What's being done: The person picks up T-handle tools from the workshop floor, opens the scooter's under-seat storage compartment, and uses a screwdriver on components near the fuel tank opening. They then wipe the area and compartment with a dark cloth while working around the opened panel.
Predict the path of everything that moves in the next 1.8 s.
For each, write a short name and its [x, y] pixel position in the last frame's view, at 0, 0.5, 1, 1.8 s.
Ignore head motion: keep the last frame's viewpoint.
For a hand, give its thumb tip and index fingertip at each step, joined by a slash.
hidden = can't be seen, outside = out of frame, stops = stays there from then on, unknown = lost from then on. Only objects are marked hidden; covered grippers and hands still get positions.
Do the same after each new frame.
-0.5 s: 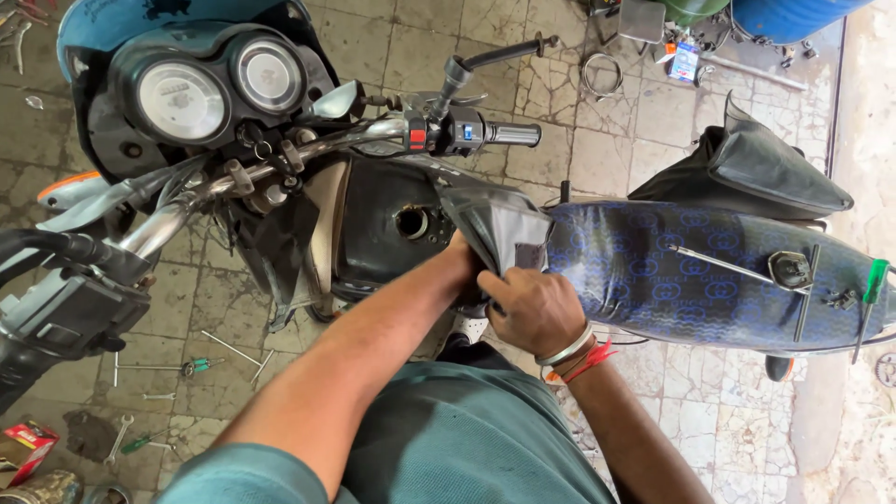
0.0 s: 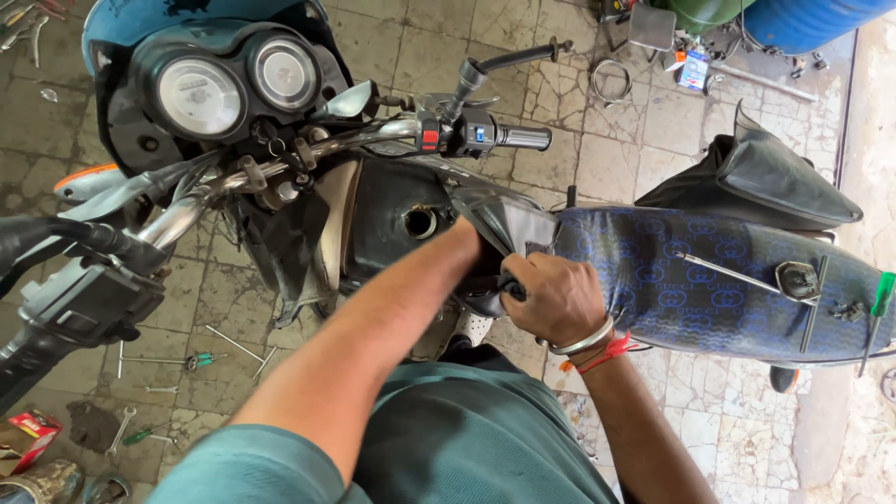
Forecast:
left hand: [480, 214]/[492, 199] [458, 252]/[453, 197] [415, 264]/[401, 200] [434, 284]/[436, 241]

